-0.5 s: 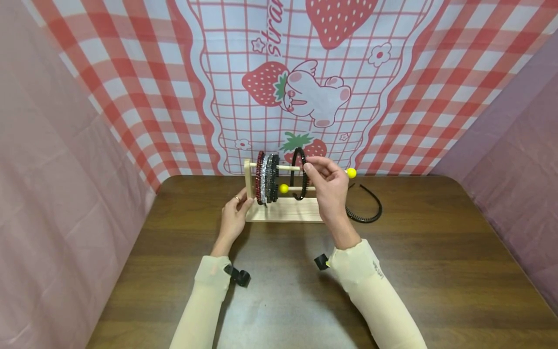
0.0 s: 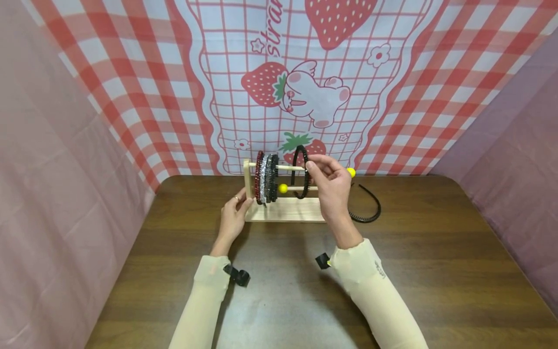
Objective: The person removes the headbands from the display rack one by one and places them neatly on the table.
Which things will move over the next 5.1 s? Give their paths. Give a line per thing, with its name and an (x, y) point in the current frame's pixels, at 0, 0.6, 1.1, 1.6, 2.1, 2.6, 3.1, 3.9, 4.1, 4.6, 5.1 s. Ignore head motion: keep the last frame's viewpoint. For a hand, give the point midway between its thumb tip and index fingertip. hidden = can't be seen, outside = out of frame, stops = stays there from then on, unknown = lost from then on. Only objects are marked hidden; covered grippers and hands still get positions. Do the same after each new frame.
black beaded headband: (301, 172) (305, 169) (312, 168) (320, 167) (329, 167) (340, 165) (349, 163) (363, 162) (367, 162) (372, 167) (381, 169)
right hand: (312, 160) (317, 158) (326, 155) (336, 154) (346, 154) (358, 152) (367, 148) (382, 148) (385, 149) (388, 156) (390, 164)

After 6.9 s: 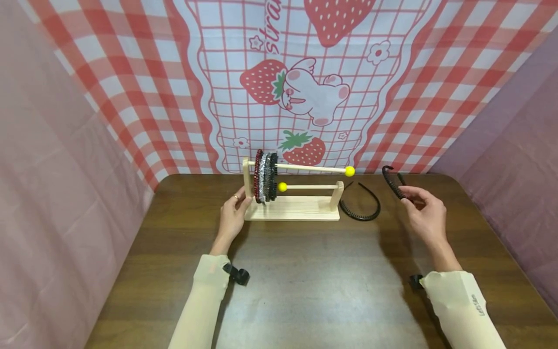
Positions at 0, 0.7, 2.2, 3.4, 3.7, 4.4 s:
black beaded headband: (395, 184) (400, 190) (402, 203) stops
right hand: (405, 193) (410, 203) (413, 216) (404, 205) (406, 199) (397, 195)

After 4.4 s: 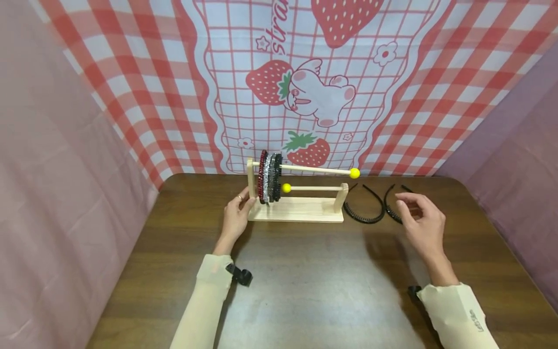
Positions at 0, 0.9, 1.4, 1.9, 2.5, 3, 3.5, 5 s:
right hand: (402, 198) (391, 194) (379, 194) (366, 191) (343, 187) (328, 188) (317, 185) (293, 179)

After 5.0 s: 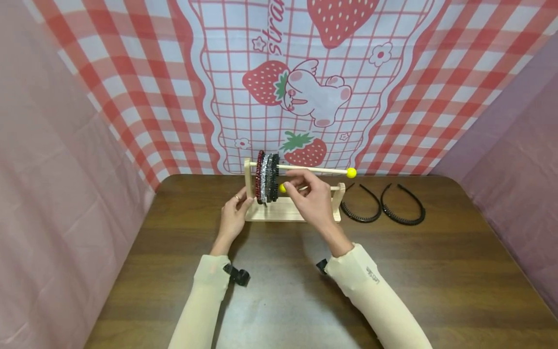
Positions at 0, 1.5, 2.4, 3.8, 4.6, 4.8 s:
black braided headband: (276, 177) (276, 177) (277, 176) (284, 175) (292, 176) (293, 176)
right hand: (291, 179) (280, 173) (280, 173) (289, 169) (299, 167) (300, 166)

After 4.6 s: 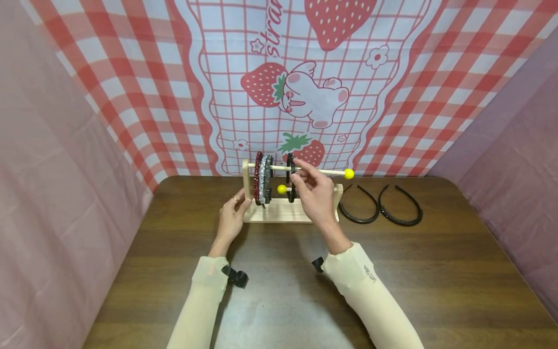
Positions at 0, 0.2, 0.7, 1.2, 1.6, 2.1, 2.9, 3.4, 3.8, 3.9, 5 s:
black braided headband: (290, 177) (291, 177) (294, 177) (296, 177) (297, 176) (299, 176) (309, 173) (317, 171) (325, 169) (327, 168) (344, 168)
right hand: (297, 168) (298, 167) (302, 166) (304, 165) (306, 163) (308, 163) (319, 159) (329, 158) (336, 155) (337, 155) (357, 153)

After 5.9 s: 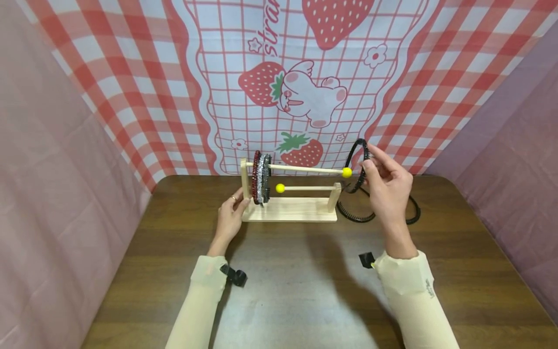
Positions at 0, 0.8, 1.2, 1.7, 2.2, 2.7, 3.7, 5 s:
black braided headband: (356, 166) (370, 170) (376, 174) (382, 177) (386, 183) (399, 183) (415, 195) (442, 207)
right hand: (371, 152) (383, 158) (383, 165) (385, 171) (390, 181) (401, 190) (423, 209) (455, 220)

